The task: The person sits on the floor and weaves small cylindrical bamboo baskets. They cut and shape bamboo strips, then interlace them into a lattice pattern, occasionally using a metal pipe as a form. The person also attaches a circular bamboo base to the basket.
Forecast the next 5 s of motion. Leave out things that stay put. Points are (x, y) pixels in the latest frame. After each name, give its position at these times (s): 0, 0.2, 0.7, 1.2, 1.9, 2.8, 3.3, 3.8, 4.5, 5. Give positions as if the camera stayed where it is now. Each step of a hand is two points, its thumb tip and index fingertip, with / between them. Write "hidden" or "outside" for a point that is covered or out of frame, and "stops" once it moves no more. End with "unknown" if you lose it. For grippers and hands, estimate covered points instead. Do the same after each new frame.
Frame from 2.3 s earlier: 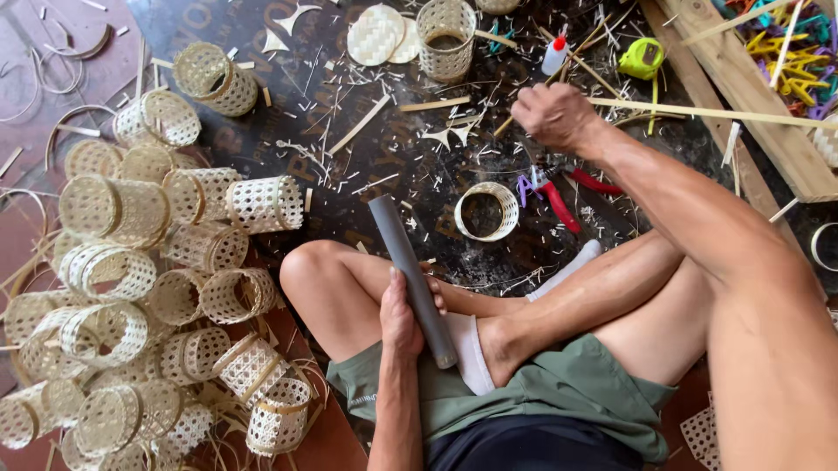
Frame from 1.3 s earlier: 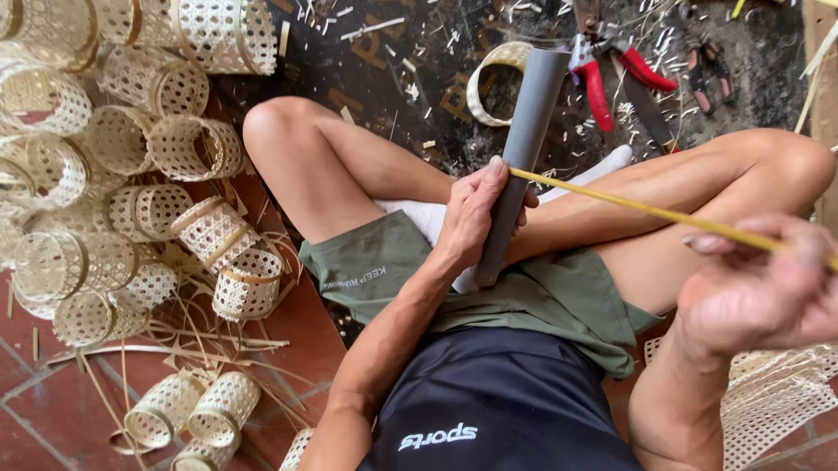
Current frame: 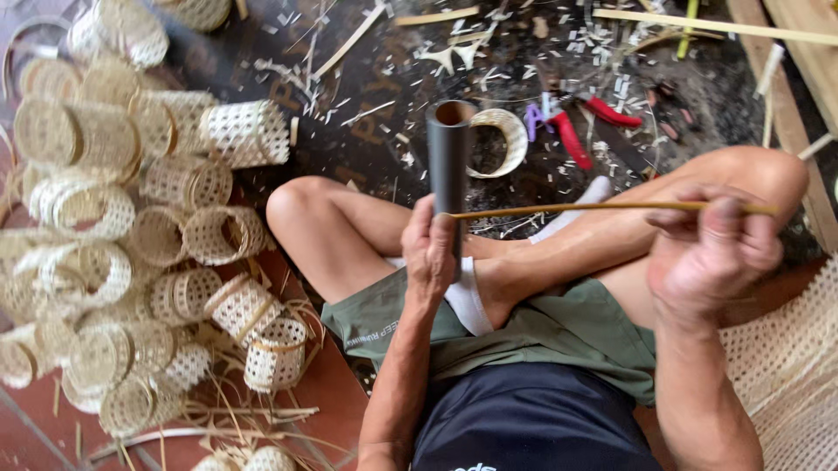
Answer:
gray pipe: (448, 190) (425, 164) (414, 118) (337, 65) (321, 84) stops
short brownish bamboo strip: (609, 207) (593, 191) (501, 161) (551, 5) (377, 3) (374, 16) outside outside outside outside
left hand: (447, 213)/(453, 198) (434, 189)/(431, 177) (413, 104)/(429, 130) (362, 73)/(327, 50) (386, 1)/(397, 16) (392, 18)/(402, 25) (501, 19)/outside (508, 24)/(510, 8) outside outside
right hand: (728, 205)/(707, 208) (705, 194)/(686, 194) (582, 214)/(580, 207) (612, 106)/(613, 91) outside outside outside (497, 38)/(493, 26) (495, 54)/(493, 49) (600, 100)/(616, 79)

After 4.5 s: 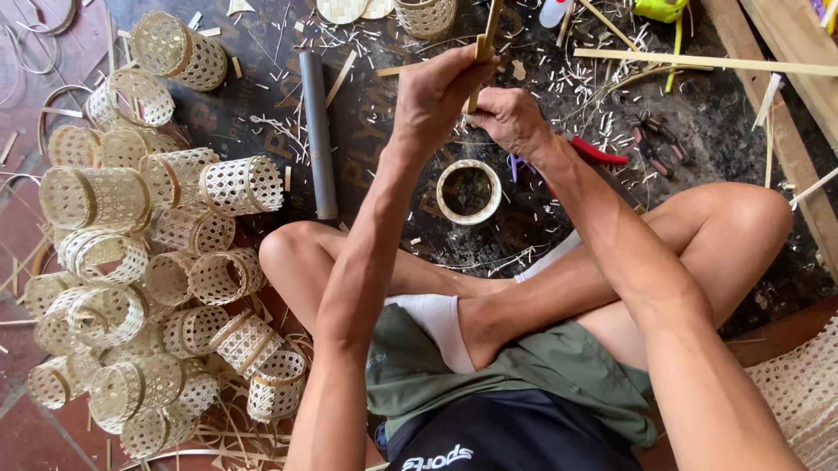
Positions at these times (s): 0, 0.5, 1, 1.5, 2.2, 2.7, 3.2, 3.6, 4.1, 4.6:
red-handled pruning shears: (583, 148) (583, 148) (555, 153) (581, 145) (576, 144) (564, 165) (564, 170) stops
short brownish bamboo strip: (479, 65) (418, 73) (394, 161) (446, 78) (476, 97) (491, 84) (526, 84) (599, 41) (593, 52) outside
pale bamboo strip: (488, 37) (418, 74) (395, 164) (526, 89) (543, 97) (387, 142) (448, 118) stops
pale bamboo strip: hidden hidden hidden hidden hidden (678, 87) (674, 89) (615, 41) (615, 19) outside
left hand: (488, 70)/(491, 51) (320, 28)/(332, 10) (410, 67)/(419, 81) (494, 88)/(485, 111) (528, 86)/(513, 114) (488, 75)/(478, 95) (564, 1)/(564, 19) (610, 35)/(627, 0) (597, 59)/(610, 32) outside
right hand: (464, 116)/(462, 112) (566, 154)/(582, 133) (567, 180)/(573, 124) (563, 180)/(578, 170) (568, 171)/(571, 160) (555, 183)/(591, 135) (686, 63)/(670, 73) (577, 79)/(574, 70) (562, 94)/(561, 90) (532, 210)/(573, 142)

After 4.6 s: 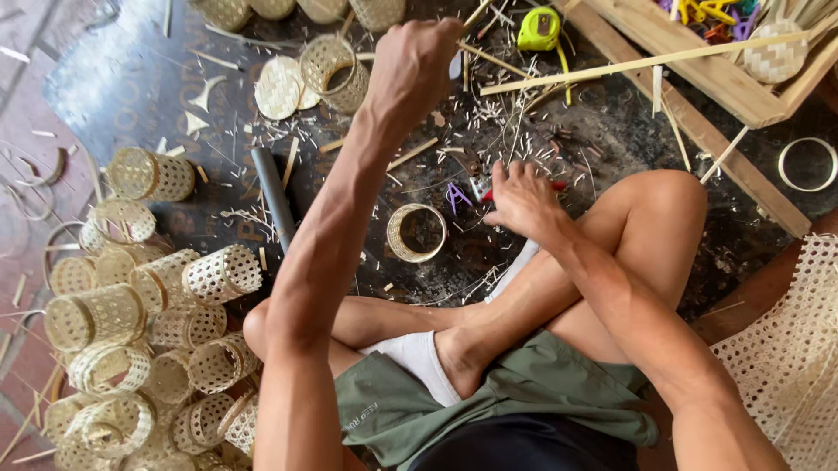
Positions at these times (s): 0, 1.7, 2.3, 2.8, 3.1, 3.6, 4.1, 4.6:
red-handled pruning shears: (495, 187) (517, 173) (513, 176) (516, 176) (517, 169) (532, 157) stops
knife with reddish handle: hidden hidden (509, 218) (509, 218) (509, 218) (510, 211) (511, 204) (512, 195)
short brownish bamboo strip: (465, 26) hidden (381, 80) hidden hidden hidden hidden hidden
pale bamboo strip: (403, 158) (403, 158) (403, 158) (403, 158) (384, 168) (422, 222) (431, 274) (400, 299)
pale bamboo strip: (478, 16) (358, 138) stops
left hand: (440, 34)/(453, 38) (396, 102)/(395, 120) (360, 82)/(361, 97) (304, 141)/(303, 148) (357, 183)/(354, 182) (379, 257)/(381, 242) (423, 259)/(445, 258) (390, 309)/(407, 289)
right hand: (483, 226)/(500, 159) (508, 194)/(517, 146) (511, 192)/(517, 152) (510, 188)/(514, 148) (510, 186)/(518, 143) (487, 187)/(472, 176) (517, 213)/(517, 204) (503, 172)/(506, 176)

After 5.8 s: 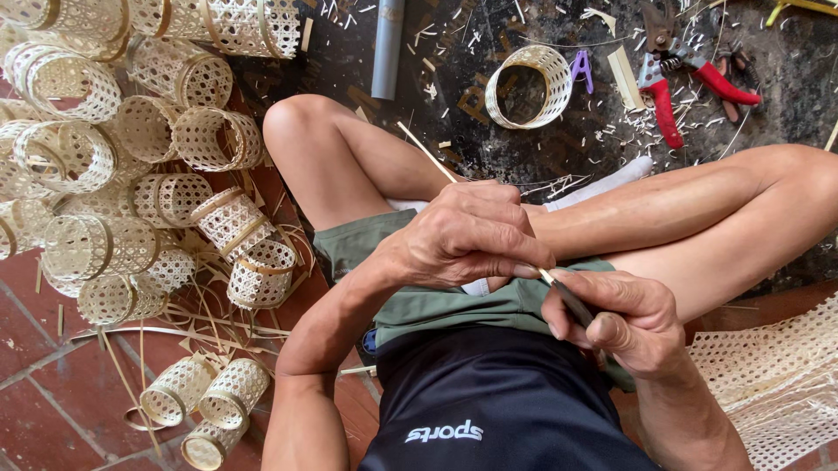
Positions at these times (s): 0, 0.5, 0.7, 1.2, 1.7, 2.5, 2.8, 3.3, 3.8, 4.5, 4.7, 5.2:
gray pipe: (388, 42) (388, 42) (388, 42) (388, 42) (388, 42) (388, 42) (388, 42) (388, 42) (388, 42) (486, 37) (513, 51) (550, 91)
knife with reddish handle: (579, 311) (556, 318) (538, 316) (512, 362) (480, 370) (459, 285) (563, 81) hidden hidden (636, 112) stops
pale bamboo strip: (478, 203) (413, 198) (415, 246) (363, 291) (375, 314) (331, 257) (201, 273) (352, 119) (618, 61) (673, 147) (672, 170) (664, 269)
left hand: (533, 283)/(544, 262) (504, 293)/(511, 279) (497, 297)/(499, 282) (428, 318)/(420, 302) (387, 306)/(366, 297) (248, 288)/(301, 277) (204, 282)/(233, 271) (332, 81)/(374, 56) (493, 99)/(513, 94) (457, 120)/(467, 78) (473, 129)/(496, 107) (494, 155)/(528, 172)
right hand: (606, 333)/(564, 278) (580, 328)/(536, 291) (565, 319)/(523, 289) (493, 325)/(453, 297) (442, 324)/(399, 312) (423, 228)/(389, 208) outside (615, 10)/outside (669, 14)/(638, 39) (778, 173)/(761, 165) (782, 191)/(761, 195) (782, 371)/(783, 337)

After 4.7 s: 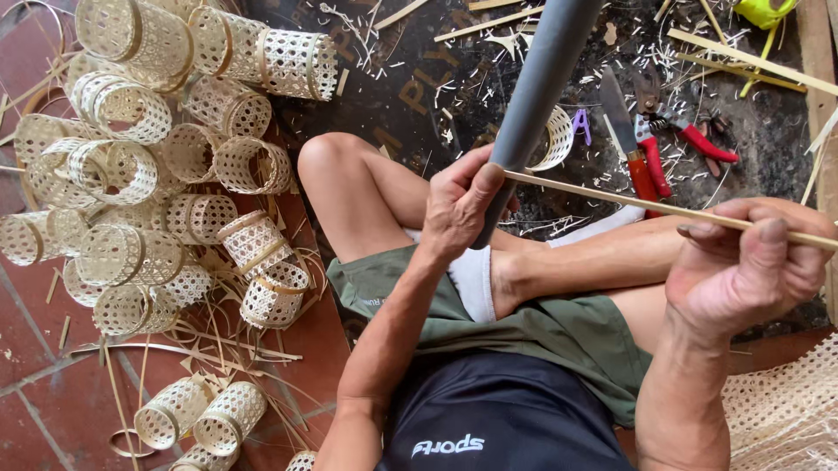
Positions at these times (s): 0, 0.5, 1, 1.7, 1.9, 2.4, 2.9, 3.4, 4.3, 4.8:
gray pipe: (532, 105) (562, 138) (543, 164) (613, 249) (657, 335) (505, 143) (502, 108) (548, 259) (496, 161) (510, 266)
pale bamboo strip: (668, 209) (664, 292) (688, 360) (535, 306) (548, 234) (391, 243) (499, 223) (522, 317) (476, 195) (493, 289)
left hand: (495, 165)/(513, 150) (512, 189)/(540, 207) (502, 199)/(533, 219) (519, 282)/(548, 303) (519, 313)/(543, 351) (446, 204)/(439, 165) (442, 171)/(430, 116) (495, 297)/(547, 336) (456, 201)/(468, 157) (472, 279)/(494, 293)
right hand: (764, 231)/(746, 236) (774, 382)/(774, 355) (753, 415)/(746, 382) (646, 164)/(630, 178) (549, 145)/(529, 169) (741, 144)/(674, 163) (557, 278)/(561, 280) (581, 275)/(588, 263) (477, 213)/(473, 225) (505, 290)/(509, 262)

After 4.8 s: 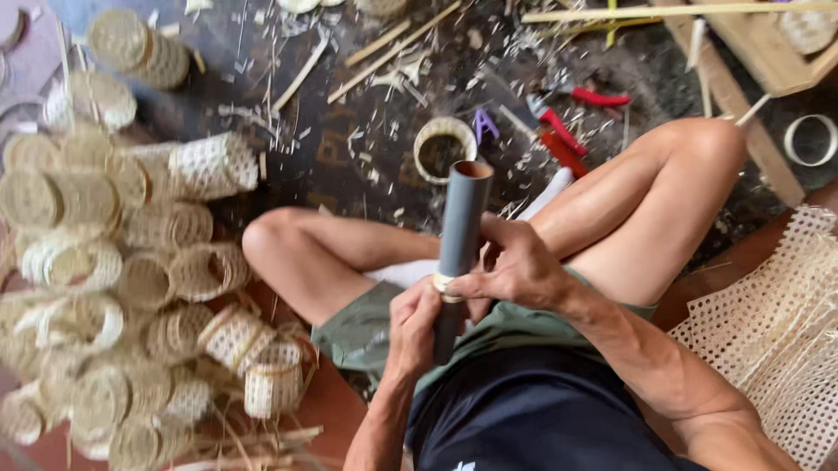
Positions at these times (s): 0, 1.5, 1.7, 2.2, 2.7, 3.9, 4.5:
gray pipe: (457, 259) (308, 143) (310, 150) (299, 155) stops
knife with reddish handle: (537, 128) hidden hidden hidden (538, 118) (547, 268) (548, 275)
pale bamboo strip: (445, 285) (280, 43) (304, 85) stops
pale bamboo strip: (393, 52) (393, 52) (380, 32) (359, 57) (371, 160) (419, 203) (423, 205)
left hand: (432, 283)/(460, 289) (314, 147)/(313, 150) (314, 153)/(303, 158) (331, 131)/(312, 110) (352, 141)/(368, 121) (480, 247)/(482, 228) (489, 255)/(491, 237)
right hand: (455, 282)/(453, 255) (308, 91)/(304, 83) (341, 54)/(346, 57) (375, 60)/(375, 65) (522, 82)/(533, 73) (557, 276)/(511, 235) (565, 282)/(518, 244)

